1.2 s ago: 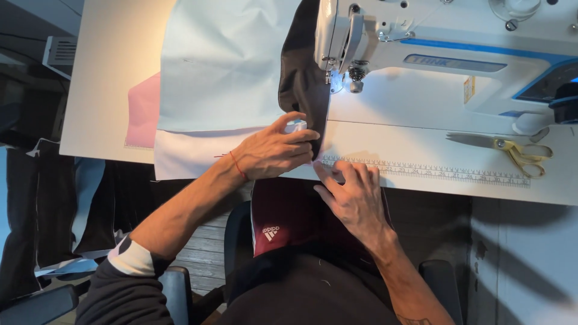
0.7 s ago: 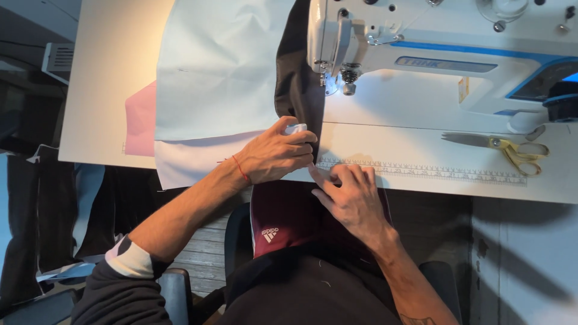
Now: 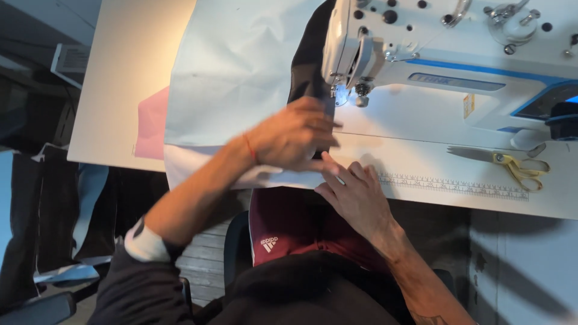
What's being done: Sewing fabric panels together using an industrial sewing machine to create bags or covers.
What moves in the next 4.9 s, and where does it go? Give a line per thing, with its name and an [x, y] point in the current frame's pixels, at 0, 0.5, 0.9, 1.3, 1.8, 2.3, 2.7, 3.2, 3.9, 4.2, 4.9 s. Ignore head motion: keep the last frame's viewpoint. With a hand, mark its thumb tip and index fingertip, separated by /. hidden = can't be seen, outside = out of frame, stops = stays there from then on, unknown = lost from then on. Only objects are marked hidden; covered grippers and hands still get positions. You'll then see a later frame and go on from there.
light blue, white, black and pink fabric panel assembly: [246, 95] [247, 98] [245, 98] [245, 99] [245, 95] [246, 91] [248, 85] [252, 74] [258, 63] [259, 61] [258, 68]
left hand: [328, 175]/[332, 145] [306, 169]/[317, 132] [307, 168]/[317, 129] [307, 170]/[316, 129] [307, 163]/[317, 122] [310, 155]/[319, 116] [311, 144]/[323, 106] [315, 129]/[325, 94] [322, 114]/[330, 78] [321, 110]/[329, 76] [324, 128]/[333, 127]
right hand: [321, 194]/[325, 172] [316, 193]/[327, 174] [315, 194]/[327, 175] [315, 192]/[327, 170] [315, 189]/[328, 163] [316, 182]/[331, 156] [316, 176]/[331, 146] [318, 161]/[335, 132] [324, 145]/[341, 117] [327, 141]/[341, 115] [334, 146]/[341, 126]

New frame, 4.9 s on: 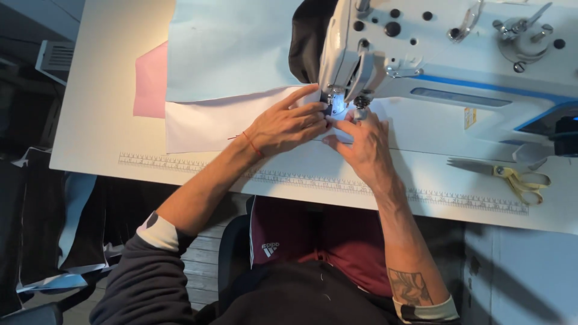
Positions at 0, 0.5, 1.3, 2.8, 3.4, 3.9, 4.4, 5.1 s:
left hand: [315, 123]/[324, 122] [324, 129]/[323, 125] [321, 123]/[319, 123] [324, 116]/[323, 117] [321, 114]/[325, 110] [321, 107]/[321, 105] stops
right hand: [325, 141]/[332, 120] [325, 143]/[335, 124] [279, 166]/[308, 149] [329, 142]/[340, 115] [325, 139]/[339, 110] [325, 140]/[342, 110] [349, 116]/[358, 100] [365, 103]/[363, 92]

